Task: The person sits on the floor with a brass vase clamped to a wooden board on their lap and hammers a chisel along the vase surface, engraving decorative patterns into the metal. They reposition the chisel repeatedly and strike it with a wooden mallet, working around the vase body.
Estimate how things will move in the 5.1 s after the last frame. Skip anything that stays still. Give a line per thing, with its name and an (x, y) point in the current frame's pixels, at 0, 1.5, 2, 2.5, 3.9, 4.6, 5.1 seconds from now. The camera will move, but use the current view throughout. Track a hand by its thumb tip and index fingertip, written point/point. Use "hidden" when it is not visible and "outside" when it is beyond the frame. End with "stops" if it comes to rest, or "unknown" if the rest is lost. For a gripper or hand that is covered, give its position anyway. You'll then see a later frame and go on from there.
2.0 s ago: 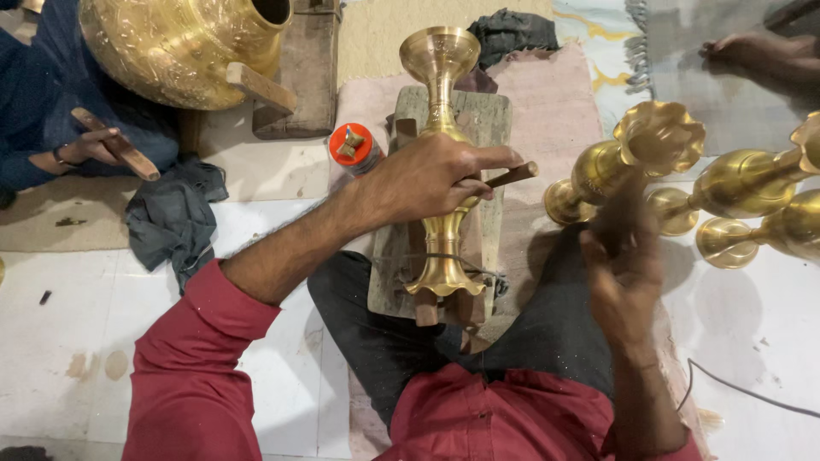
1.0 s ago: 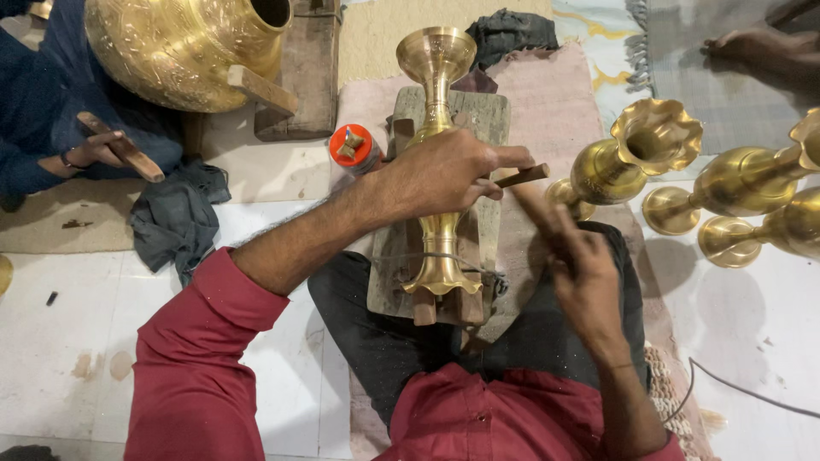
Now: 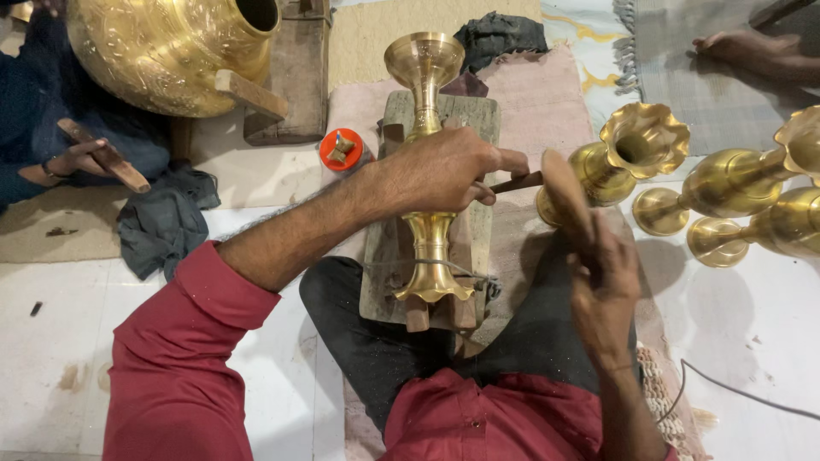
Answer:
wooden mallet stick: (573, 211) (564, 226) (557, 233) (506, 254) (553, 240) (553, 236) (594, 233)
left hand: (491, 202)/(523, 173) (495, 215)/(520, 181) (493, 219)/(524, 184) (485, 209)/(515, 180) (481, 217)/(507, 198) (487, 219)/(513, 193) (490, 215)/(517, 188)
right hand: (571, 262)/(595, 218) (562, 268)/(582, 226) (555, 285)/(575, 237) (500, 298)/(514, 248) (543, 293)/(563, 249) (536, 287)/(563, 239) (562, 273)/(603, 233)

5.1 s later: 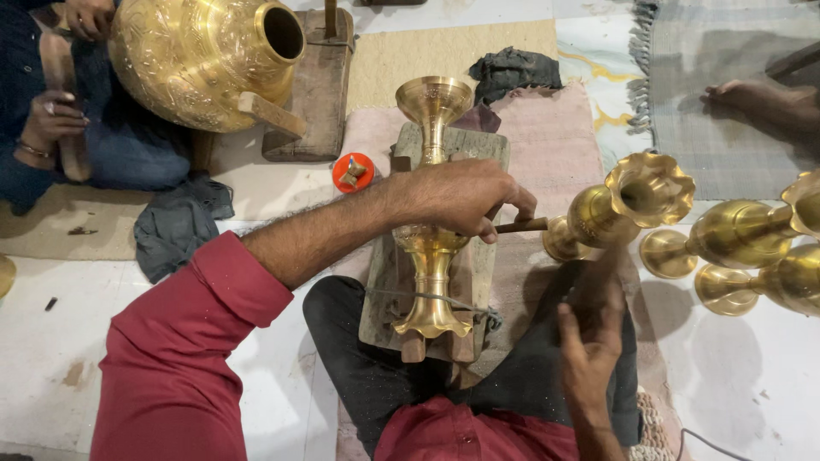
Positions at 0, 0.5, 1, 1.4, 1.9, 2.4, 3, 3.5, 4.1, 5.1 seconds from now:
dark metal chisel: (510, 228) (508, 229) (510, 227) (506, 223) (504, 227) (501, 223) (498, 225) (492, 221) (487, 222) (474, 217)
wooden mallet stick: (600, 271) (551, 279) (597, 267) (575, 252) (631, 273) (627, 281) (578, 243) (631, 261) (557, 250) (556, 219)
left hand: (494, 247)/(523, 222) (495, 247)/(532, 214) (492, 246)/(526, 214) (495, 240)/(530, 205) (489, 242)/(526, 214) (485, 239)/(522, 207) (477, 237)/(513, 209) (479, 234)/(512, 207) (470, 231)/(508, 207) (465, 229)/(488, 203)
right hand: (565, 309)/(609, 272) (533, 316)/(560, 270) (571, 307)/(601, 270) (573, 311)/(597, 263) (576, 302)/(632, 270) (591, 293)/(636, 261) (577, 295)/(595, 252) (609, 284)/(653, 238) (578, 296)/(574, 244) (593, 279)/(590, 227)

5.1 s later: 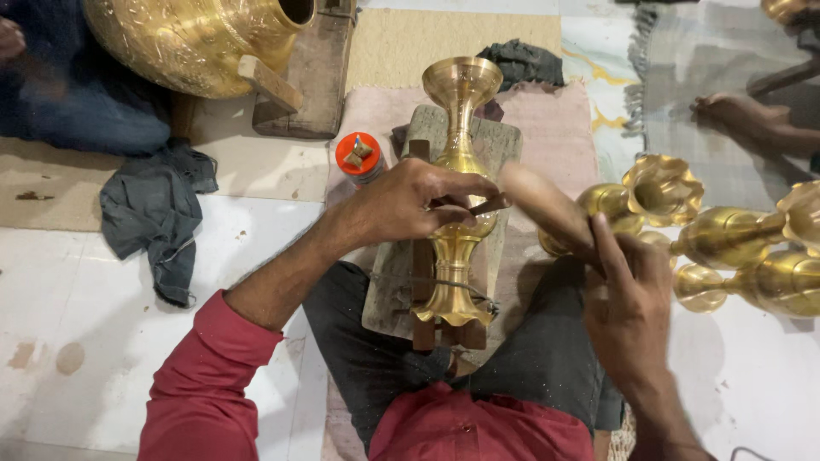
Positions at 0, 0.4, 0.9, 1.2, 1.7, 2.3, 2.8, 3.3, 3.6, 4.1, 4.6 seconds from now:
dark metal chisel: (484, 207) (462, 168) (511, 201) (510, 205) (509, 207) (511, 208) (508, 208) (509, 210) (511, 210) (512, 209) (501, 203)
wooden mallet stick: (560, 215) (541, 243) (533, 255) (528, 254) (525, 249) (587, 253) (571, 238) (597, 253) (591, 254) (561, 242) (546, 235)
left hand: (473, 219)/(500, 195) (463, 190)/(472, 150) (496, 223)/(515, 190) (500, 221)/(532, 188) (499, 221)/(529, 187) (499, 225)/(530, 190) (497, 227)/(524, 192) (497, 231)/(531, 196) (499, 227)/(530, 193) (498, 223)/(529, 196) (487, 214)/(516, 185)
right hand: (589, 274)/(595, 225) (556, 301)/(571, 251) (534, 304)/(554, 256) (532, 298)/(543, 250) (546, 296)/(543, 249) (572, 280)/(594, 236) (569, 284)/(595, 241) (571, 284)/(609, 247) (561, 288)/(585, 252) (557, 294)/(584, 249) (568, 281)/(571, 234)

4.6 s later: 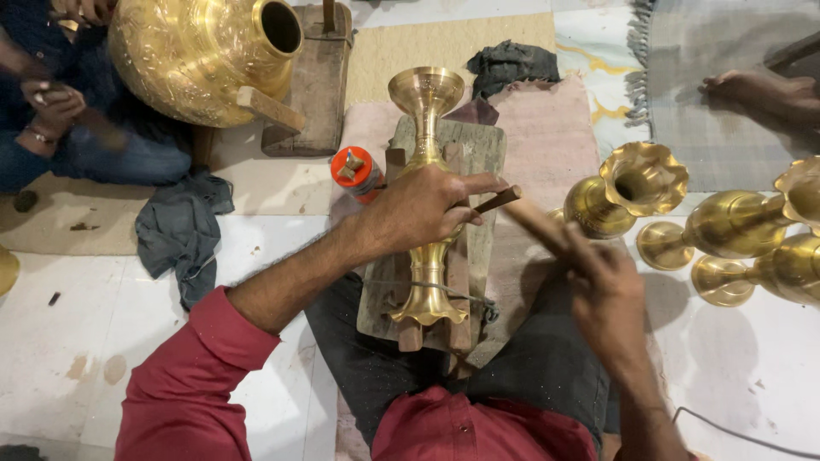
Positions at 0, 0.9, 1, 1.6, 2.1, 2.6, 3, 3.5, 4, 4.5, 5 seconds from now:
wooden mallet stick: (548, 233) (570, 225) (624, 225) (575, 229) (616, 254) (542, 229) (555, 215) (568, 206) (612, 217) (645, 187) (632, 218)
left hand: (478, 215)/(503, 184) (482, 222)/(506, 189) (482, 223)/(505, 189) (483, 224)/(507, 189) (485, 222)/(515, 188) (459, 209)/(489, 179) (469, 219)/(486, 181) (463, 212)/(490, 182) (471, 218)/(494, 184) (454, 208)/(493, 182) (469, 213)/(502, 180)
right hand: (577, 279)/(574, 230) (582, 276)/(597, 228) (592, 272)/(634, 222) (580, 281)/(599, 234) (589, 276)/(630, 231) (555, 286)/(565, 230) (590, 263)/(582, 212) (592, 251)/(600, 204) (593, 253)/(630, 199) (593, 252)/(636, 200) (596, 254)/(636, 206)

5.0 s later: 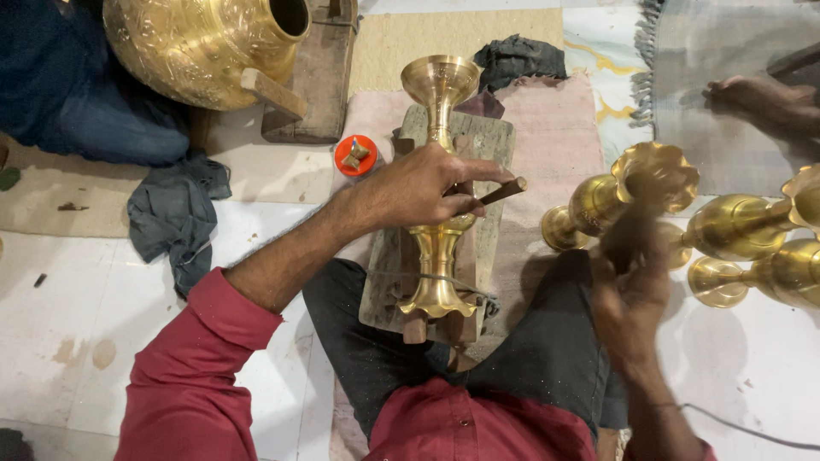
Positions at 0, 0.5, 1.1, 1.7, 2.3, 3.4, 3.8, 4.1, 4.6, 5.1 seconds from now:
dark metal chisel: (495, 196) (469, 194) (473, 195) (479, 195) (485, 197) (457, 195) (459, 191) (461, 191) (464, 193) (468, 194)
wooden mallet stick: (637, 218) (540, 217) (537, 183) (607, 184) (619, 198) (529, 204) (583, 147) (540, 170) (528, 178) (579, 167)
left hand: (474, 207)/(510, 175) (464, 212)/(480, 169) (462, 210)/(481, 169) (471, 216)/(490, 172) (473, 217)/(497, 176) (457, 213)/(466, 171) (458, 214)/(461, 169) (459, 212)/(464, 169) (457, 209)/(465, 168) (460, 215)/(473, 174)
right hand: (599, 253)/(641, 206) (571, 263)/(561, 214) (596, 228)/(577, 185) (586, 235)/(600, 202) (599, 237)/(640, 181) (575, 251)/(562, 206) (591, 224)/(619, 151) (583, 218)/(562, 183) (591, 220)/(574, 171) (597, 231)/(617, 166)

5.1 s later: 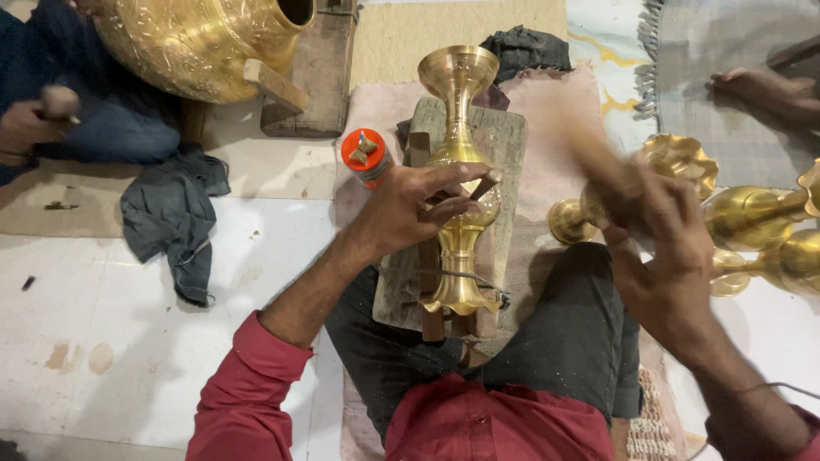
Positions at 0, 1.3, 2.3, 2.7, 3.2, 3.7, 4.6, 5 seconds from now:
dark metal chisel: (482, 188) (454, 188) (460, 192) (463, 189) (463, 191) (465, 187) (496, 169) (525, 181)
wooden mallet stick: (596, 160) (535, 183) (533, 180) (559, 172) (552, 176) (565, 172) (533, 231) (549, 237)
left hand: (474, 210)/(487, 168) (454, 210)/(455, 165) (459, 205)/(465, 168) (458, 209)/(465, 166) (454, 207)/(467, 165) (459, 209)/(470, 171) (490, 194)/(500, 147) (513, 201)/(538, 165)
right hand: (613, 224)/(636, 159) (615, 234)/(583, 187) (644, 227)/(598, 184) (619, 213)/(602, 182) (638, 214)/(604, 173) (636, 225)/(625, 171) (550, 291)/(560, 237) (547, 283)/(565, 232)

